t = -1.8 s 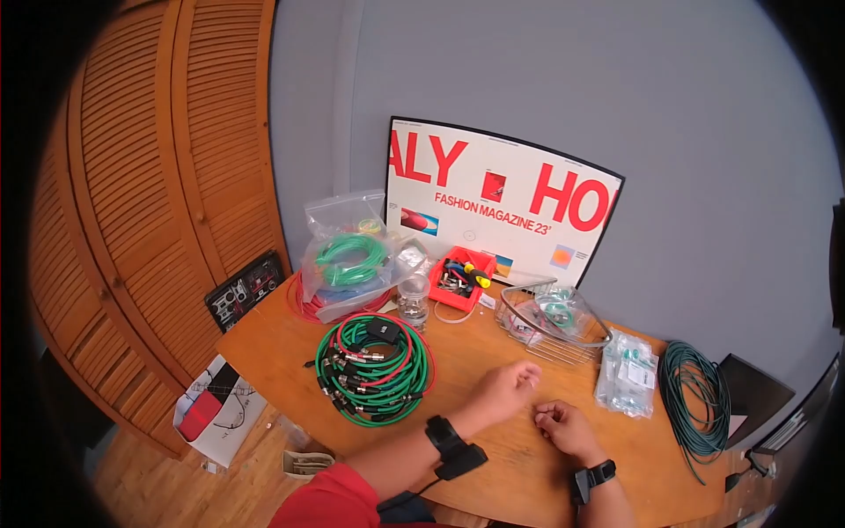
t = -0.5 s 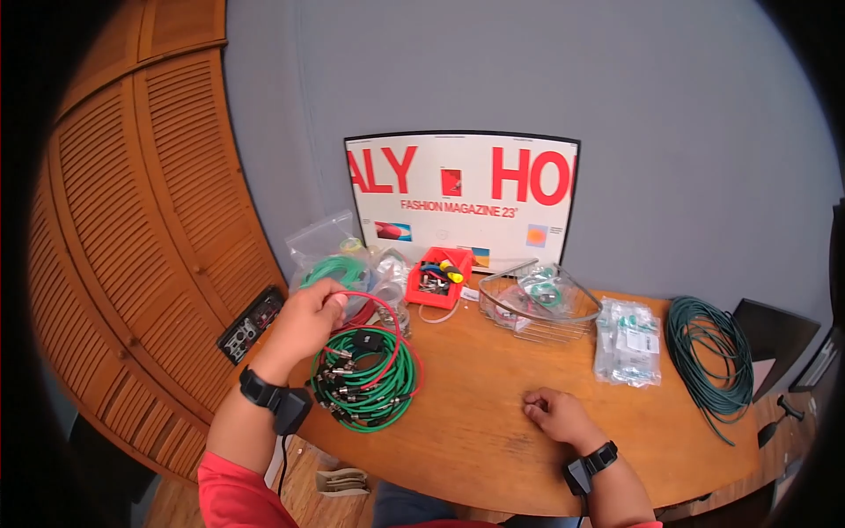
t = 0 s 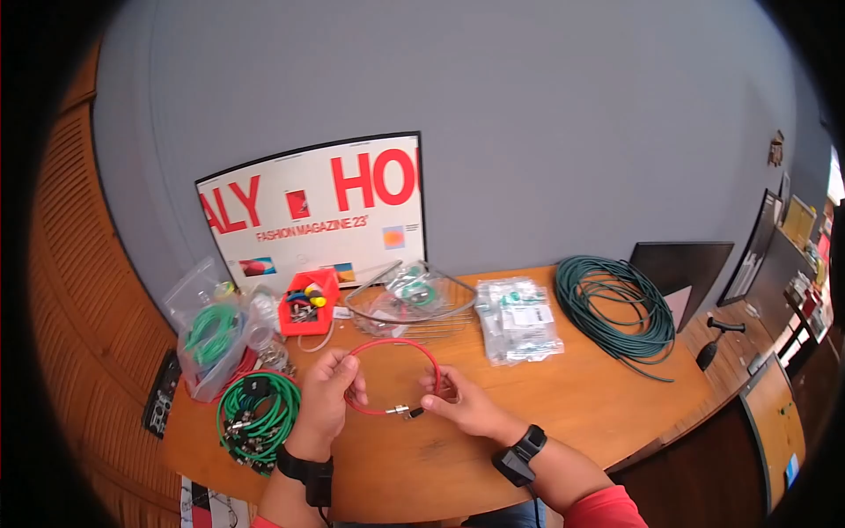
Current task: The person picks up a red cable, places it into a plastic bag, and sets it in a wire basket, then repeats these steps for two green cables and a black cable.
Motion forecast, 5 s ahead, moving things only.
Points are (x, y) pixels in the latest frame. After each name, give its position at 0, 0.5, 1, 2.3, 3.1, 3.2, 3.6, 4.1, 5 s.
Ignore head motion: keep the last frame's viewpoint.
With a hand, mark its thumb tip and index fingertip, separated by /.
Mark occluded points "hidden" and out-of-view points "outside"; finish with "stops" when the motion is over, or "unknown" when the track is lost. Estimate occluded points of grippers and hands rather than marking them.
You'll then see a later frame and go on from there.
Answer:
short red cable: (392, 376) (420, 346) (380, 345) (414, 398) (408, 389) (412, 387) (413, 389) (408, 388) (407, 380)
left hand: (351, 357)/(357, 365) (324, 371)/(335, 383) (337, 369)/(349, 360) (378, 385)/(403, 391) (367, 382)/(389, 387) (370, 382)/(392, 389) (376, 384)/(395, 395) (378, 385)/(397, 395) (382, 384)/(395, 390)
right hand: (425, 393)/(425, 376) (491, 342)/(490, 349) (464, 400)/(465, 396) (441, 377)/(437, 388) (432, 391)/(432, 401) (435, 382)/(433, 393) (438, 384)/(437, 395) (427, 416)/(414, 414) (423, 396)/(421, 383)

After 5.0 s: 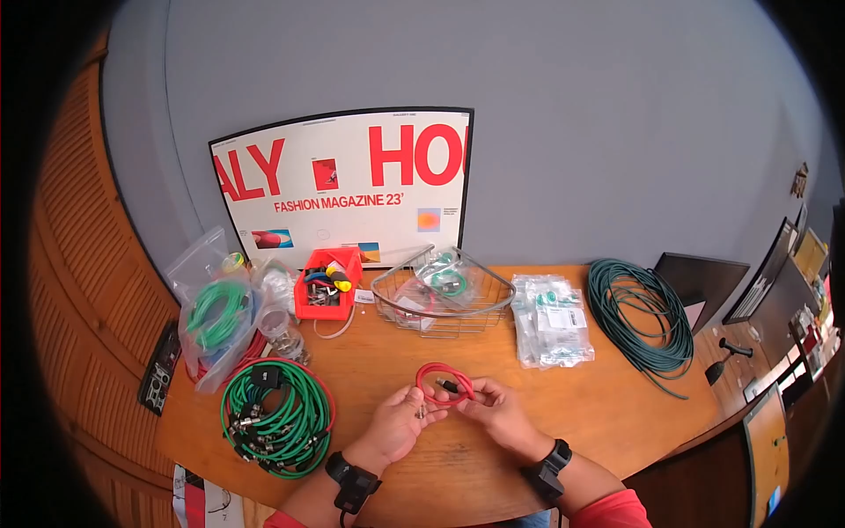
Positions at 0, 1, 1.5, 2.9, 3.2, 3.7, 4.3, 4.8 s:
short red cable: (444, 384) (458, 392) (456, 397) (451, 405) (460, 393) (437, 394) (442, 397) (442, 406)
left hand: (416, 387)/(429, 394) (432, 395)/(445, 396) (431, 403)/(438, 407) (444, 413)/(436, 402) (446, 418)/(441, 396) (427, 394)/(430, 390) (446, 415)/(438, 391) (445, 416)/(437, 393)
right hand: (459, 402)/(457, 388) (466, 391)/(454, 396) (468, 407)/(461, 393) (455, 423)/(452, 397) (462, 404)/(468, 392) (455, 409)/(460, 398) (457, 409)/(456, 401) (569, 340)/(584, 330)

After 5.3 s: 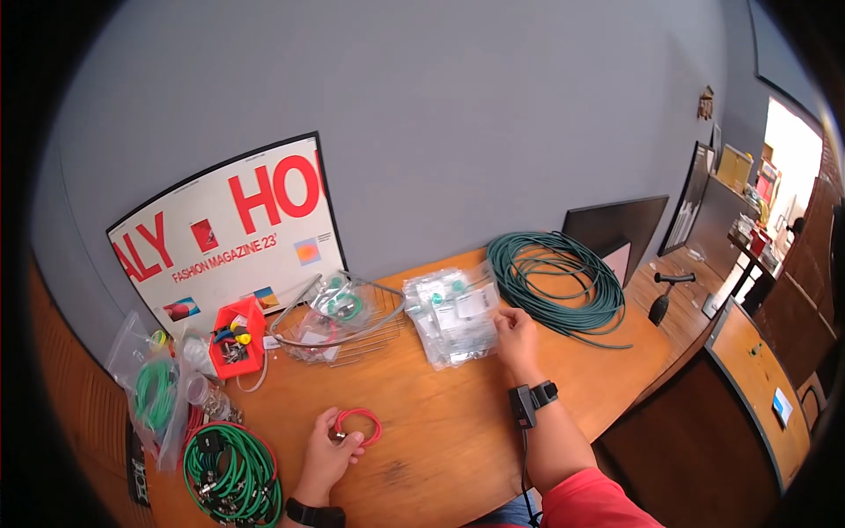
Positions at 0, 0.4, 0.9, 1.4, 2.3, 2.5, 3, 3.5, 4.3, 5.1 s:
short red cable: (357, 426) (352, 430) (350, 430) (380, 422) (379, 406) (382, 397) (376, 412) (378, 416) (388, 433) (356, 430)
small clear plastic bag with white label: (465, 313) (387, 357) (304, 405) (306, 403) (337, 416) (337, 416) (343, 418) (347, 418) (368, 427) (346, 419)
left hand: (357, 435)/(336, 412) (329, 420)/(319, 408) (280, 406)/(290, 400) (285, 406)/(294, 400) (311, 413)/(324, 411) (311, 413)/(324, 410) (316, 413)/(327, 409) (321, 413)/(330, 407) (338, 419)/(361, 412) (313, 409)/(349, 402)
right hand: (497, 318)/(504, 312) (425, 358)/(424, 354) (365, 447)/(359, 422) (383, 445)/(371, 423) (383, 404)/(379, 387) (387, 393)/(386, 377) (374, 412)/(373, 396) (379, 409)/(377, 398) (387, 408)/(385, 404) (378, 404)/(378, 406)

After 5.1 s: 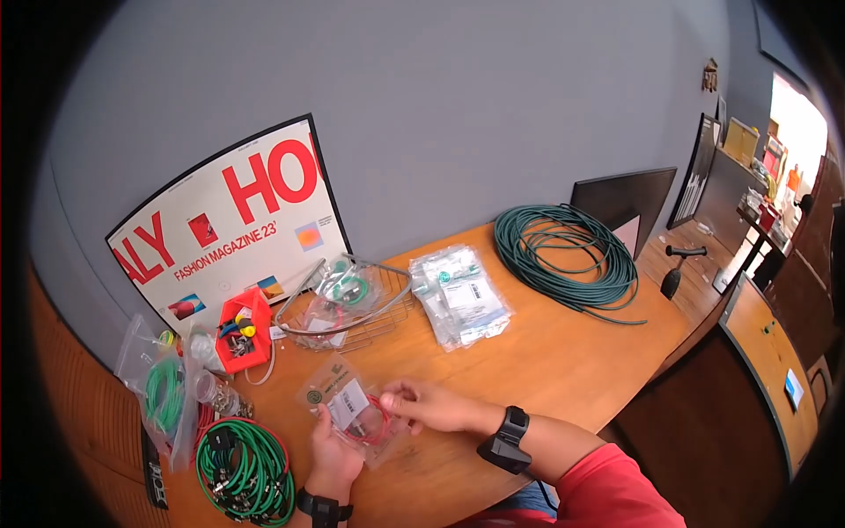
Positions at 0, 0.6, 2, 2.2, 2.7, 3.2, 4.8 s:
short red cable: (366, 418) (368, 412) (342, 283) (325, 306) (313, 323) hidden hidden
small clear plastic bag with white label: (354, 408) (350, 412) (343, 274) (323, 295) (314, 313) (323, 309) (323, 309)
left hand: (320, 400)/(356, 390) (348, 416)/(354, 392) (365, 415)/(358, 406) stops
right hand: (386, 392)/(387, 393) (386, 404)/(390, 404) (351, 269)/(358, 269) (329, 295)/(341, 295) (309, 322)/(315, 317) (365, 398)/(377, 401) unknown

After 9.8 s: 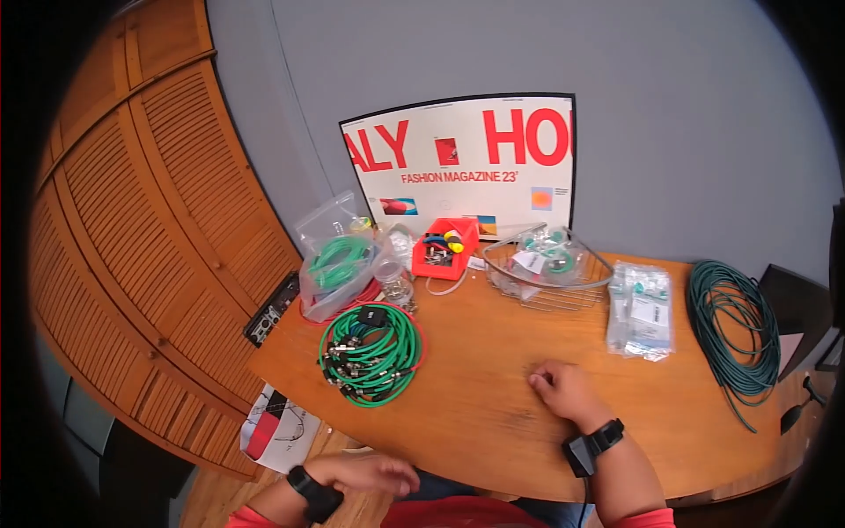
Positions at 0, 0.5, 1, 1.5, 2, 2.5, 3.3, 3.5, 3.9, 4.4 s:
short green cable: hidden (368, 339) (369, 338) (359, 307) (486, 326) (574, 325) (490, 301) (467, 346) (512, 360) (519, 347)
left hand: (408, 486)/(414, 484) (344, 313)/(350, 307) (354, 313)/(355, 307) (347, 271)/(346, 268) (450, 282)/(449, 277) (484, 332)/(484, 341) (411, 288)/(427, 286) (457, 316)/(470, 316) (495, 352)/(505, 364) (478, 333)/(502, 347)
right hand: (534, 378)/(538, 379) (532, 375)/(538, 376) (535, 376)/(540, 376) (536, 376)/(541, 377) (538, 365)/(532, 340) (627, 313)/(620, 324) (583, 366)/(586, 360) (522, 405)/(521, 399) (547, 364)/(550, 356) (598, 331)/(606, 336)

